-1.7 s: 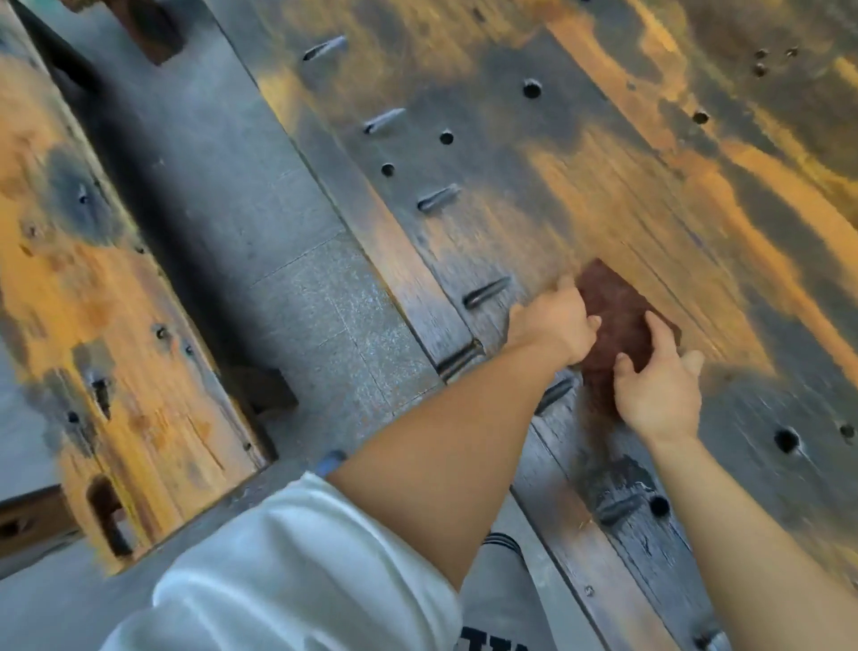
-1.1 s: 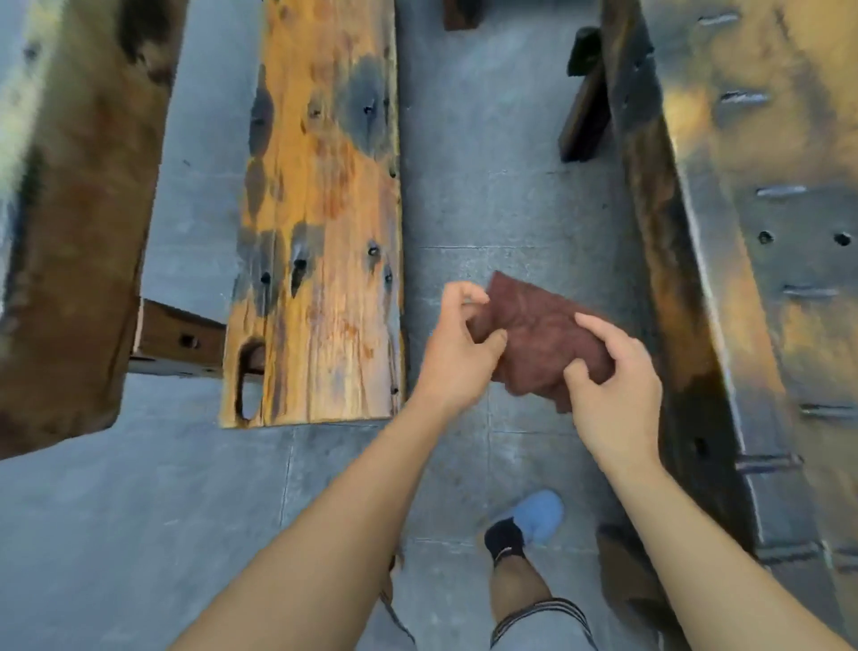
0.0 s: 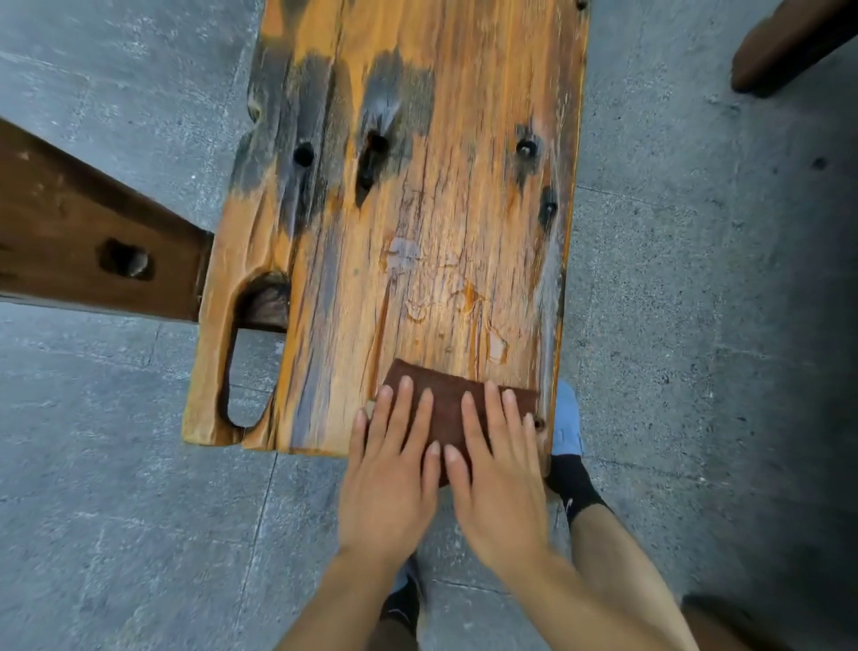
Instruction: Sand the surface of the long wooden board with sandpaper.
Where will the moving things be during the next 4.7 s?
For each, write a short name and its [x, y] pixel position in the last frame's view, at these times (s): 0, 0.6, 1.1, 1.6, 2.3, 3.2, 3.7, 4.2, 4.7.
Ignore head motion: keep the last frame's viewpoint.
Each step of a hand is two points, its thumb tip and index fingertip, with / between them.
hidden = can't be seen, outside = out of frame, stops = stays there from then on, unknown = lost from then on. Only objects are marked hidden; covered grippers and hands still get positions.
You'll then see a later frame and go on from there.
dark brown sandpaper sheet: [453, 423] [460, 347] [489, 208] [491, 166] [335, 341] [321, 207] [327, 88] [338, 53] [482, 32]
left hand: [432, 444]/[424, 394] [450, 353]/[440, 307] [476, 214]/[464, 169] [477, 176]/[462, 131] [333, 348]/[306, 306] [315, 215]/[287, 171] [315, 93]/[293, 51] [327, 52]/[297, 15] [468, 49]/[450, 5]
right hand: [456, 443]/[471, 393] [470, 354]/[480, 307] [494, 218]/[502, 177] [495, 177]/[506, 134] [353, 340]/[355, 288] [337, 212]/[338, 164] [333, 89]/[330, 44] [344, 47]/[337, 5] [487, 52]/[491, 9]

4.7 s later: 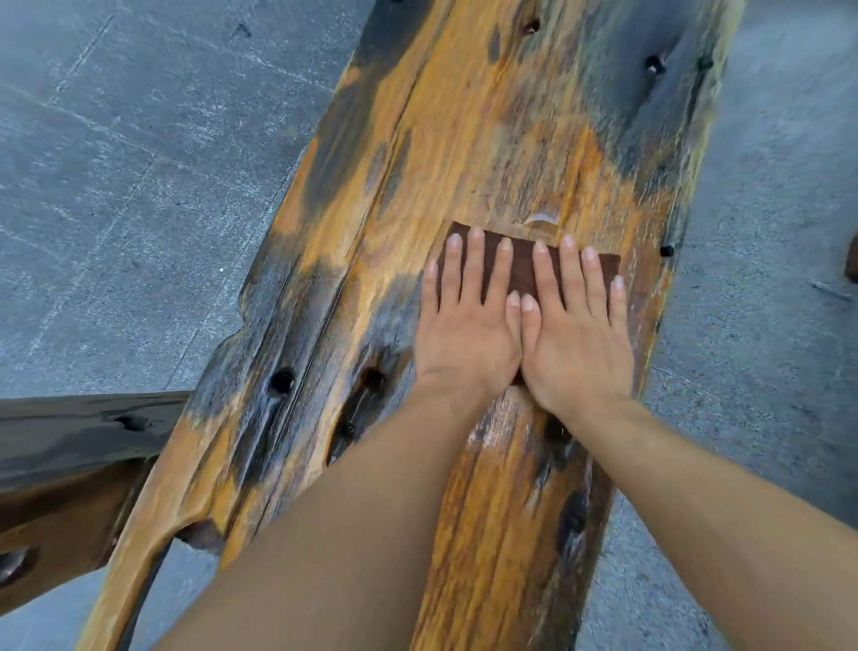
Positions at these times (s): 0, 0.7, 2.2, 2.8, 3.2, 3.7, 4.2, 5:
dark brown sandpaper sheet: [523, 301] [530, 475] [607, 187] [597, 178] [518, 258] [417, 383] [438, 269] [452, 89]
left hand: [508, 290]/[496, 233] [513, 481]/[502, 414] [599, 170]/[596, 119] [587, 165]/[584, 114] [502, 251]/[495, 197] [398, 376]/[385, 321] [419, 255]/[408, 198] [436, 73]/[428, 31]
right hand: [530, 297]/[547, 244] [535, 480]/[559, 421] [612, 182]/[632, 132] [604, 173]/[624, 125] [522, 255]/[542, 200] [425, 377]/[446, 316] [442, 263]/[463, 212] [456, 79]/[471, 29]

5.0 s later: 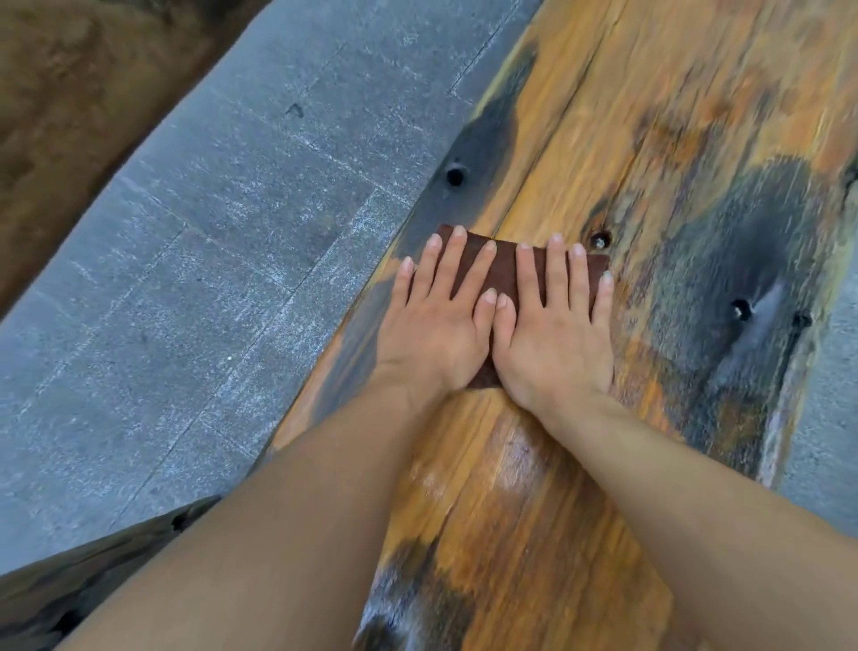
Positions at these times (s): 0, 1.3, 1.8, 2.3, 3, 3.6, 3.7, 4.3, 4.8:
dark brown sandpaper sheet: [501, 303] [333, 558] [384, 450] [498, 246] [542, 227] [688, 471] [681, 501] [707, 351] [766, 197]
left hand: [486, 289]/[483, 236] [311, 554]/[291, 488] [372, 432]/[349, 373] [488, 230]/[469, 180] [530, 217]/[505, 171] [681, 463]/[673, 394] [666, 496]/[663, 431] [701, 336]/[698, 277] [758, 177]/[754, 124]
right hand: [508, 297]/[532, 240] [344, 551]/[368, 472] [394, 441]/[409, 376] [507, 233]/[518, 185] [554, 215]/[567, 165] [700, 471]/[736, 419] [678, 494]/[716, 433] [718, 339]/[749, 286] [778, 184]/[803, 139]

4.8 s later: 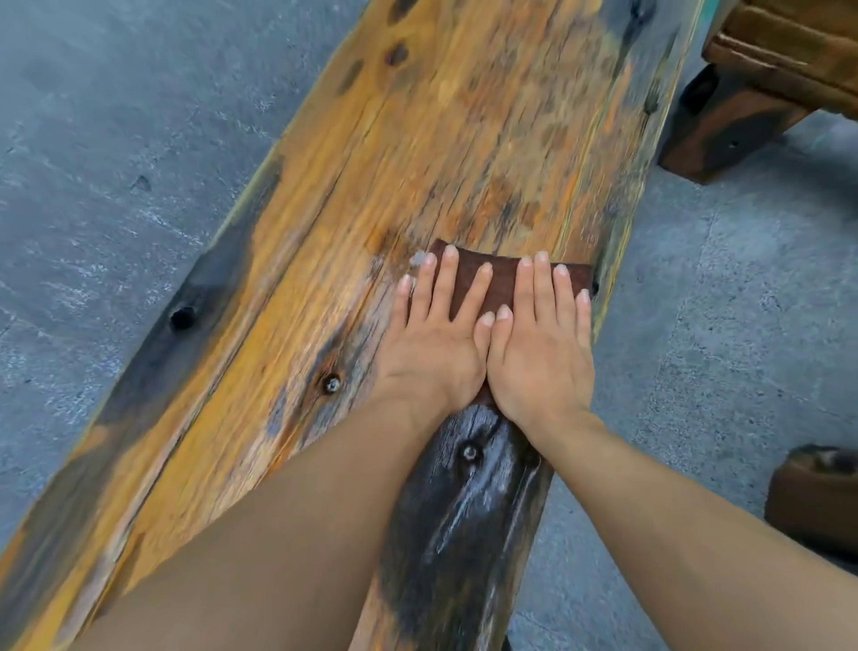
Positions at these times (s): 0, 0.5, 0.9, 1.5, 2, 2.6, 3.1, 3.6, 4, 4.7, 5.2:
dark brown sandpaper sheet: [501, 322] [521, 240] [461, 282] [310, 477] [332, 387] [395, 207] [374, 157] [266, 276] [199, 405] [289, 276] [390, 109]
left hand: [486, 306]/[478, 251] [511, 226]/[502, 180] [448, 270]/[436, 224] [297, 473]/[266, 421] [320, 379]/[298, 327] [383, 199]/[365, 157] [363, 147]/[346, 109] [252, 276]/[228, 229] [191, 407]/[154, 358] [273, 274]/[240, 229] [380, 96]/[363, 65]
right hand: [509, 310]/[534, 259] [527, 229]/[551, 183] [467, 272]/[492, 221] [318, 466]/[343, 391] [337, 374]/[351, 313] [398, 191]/[407, 142] [378, 140]/[393, 95] [267, 262]/[280, 203] [202, 389]/[216, 320] [292, 263]/[300, 208] [395, 97]/[407, 57]

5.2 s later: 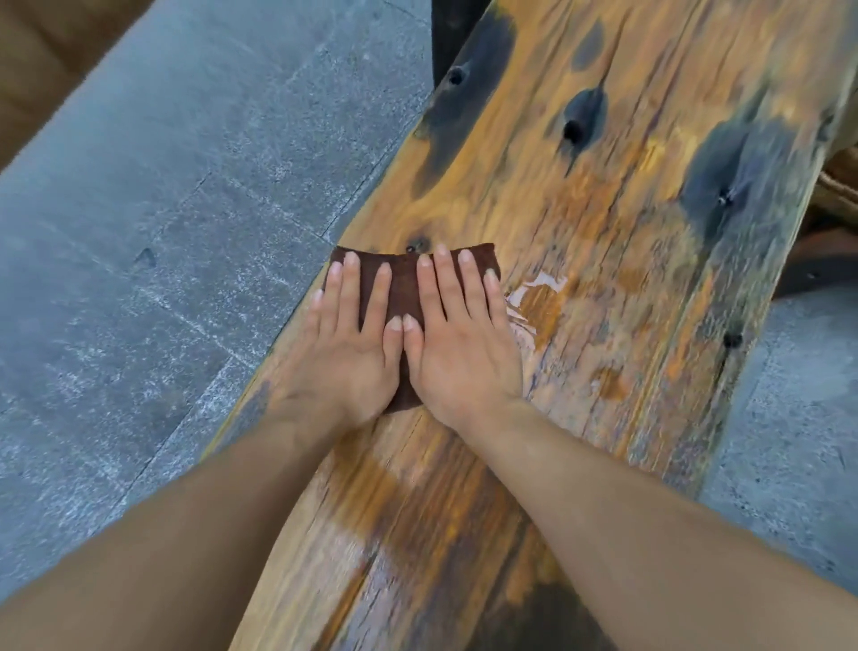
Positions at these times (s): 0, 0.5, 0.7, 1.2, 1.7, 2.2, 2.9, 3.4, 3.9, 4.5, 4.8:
dark brown sandpaper sheet: [405, 322] [437, 276] [497, 308] [612, 429] [591, 553] [625, 460] [714, 213] [728, 152] [638, 235] [546, 398] [533, 405]
left hand: [394, 316]/[377, 259] [429, 266]/[407, 216] [488, 299]/[470, 241] [596, 422]/[590, 354] [577, 550]/[575, 484] [610, 448]/[614, 389] [708, 200]/[702, 151] [722, 139]/[710, 97] [624, 223]/[617, 175] [527, 394]/[507, 335] [519, 403]/[501, 346]
right hand: [412, 313]/[432, 254] [449, 265]/[472, 210] [512, 301]/[537, 246] [619, 435]/[655, 378] [600, 558]/[637, 486] [631, 457]/[678, 398] [725, 209]/[754, 163] [735, 149]/[767, 105] [642, 228]/[682, 175] [549, 389]/[591, 327] [538, 398]/[577, 338]

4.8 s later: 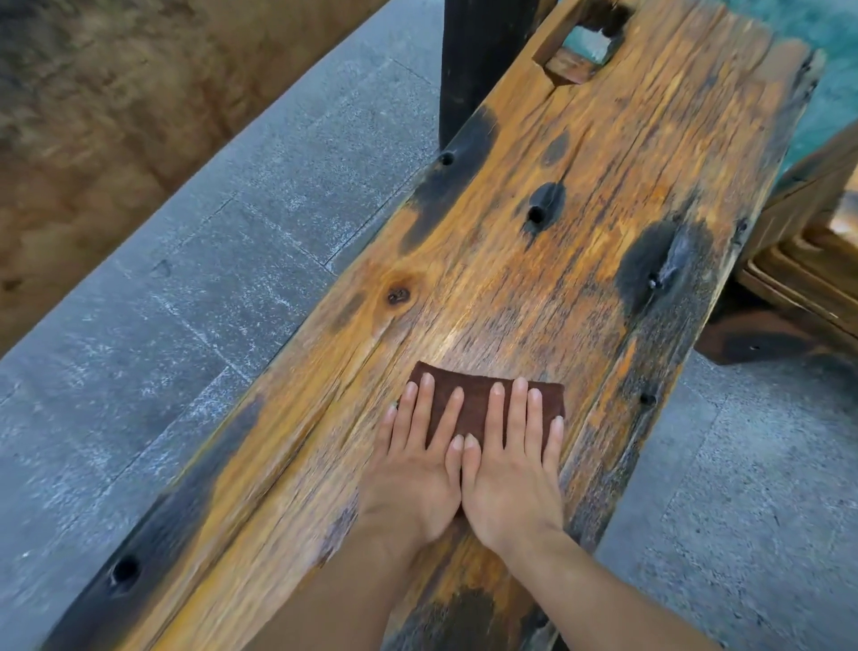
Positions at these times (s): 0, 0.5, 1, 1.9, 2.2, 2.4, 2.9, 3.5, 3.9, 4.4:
dark brown sandpaper sheet: [472, 438] [499, 324] [540, 201] [466, 224] [411, 300] [394, 350] [404, 384] [489, 228] [531, 148] [577, 146]
left hand: [462, 435]/[451, 387] [485, 319]/[478, 277] [529, 191]/[523, 159] [453, 219]/[445, 184] [398, 300]/[386, 262] [382, 353]/[365, 311] [393, 390]/[369, 347] [482, 225]/[471, 186] [524, 141]/[516, 109] [568, 145]/[558, 111]
right hand: [478, 433]/[514, 386] [501, 322]/[527, 279] [540, 196]/[564, 159] [467, 217]/[488, 176] [414, 290]/[434, 243] [398, 341]/[418, 290] [408, 379]/[417, 326] [497, 220]/[503, 179] [538, 137]/[549, 101] [587, 138]/[602, 103]

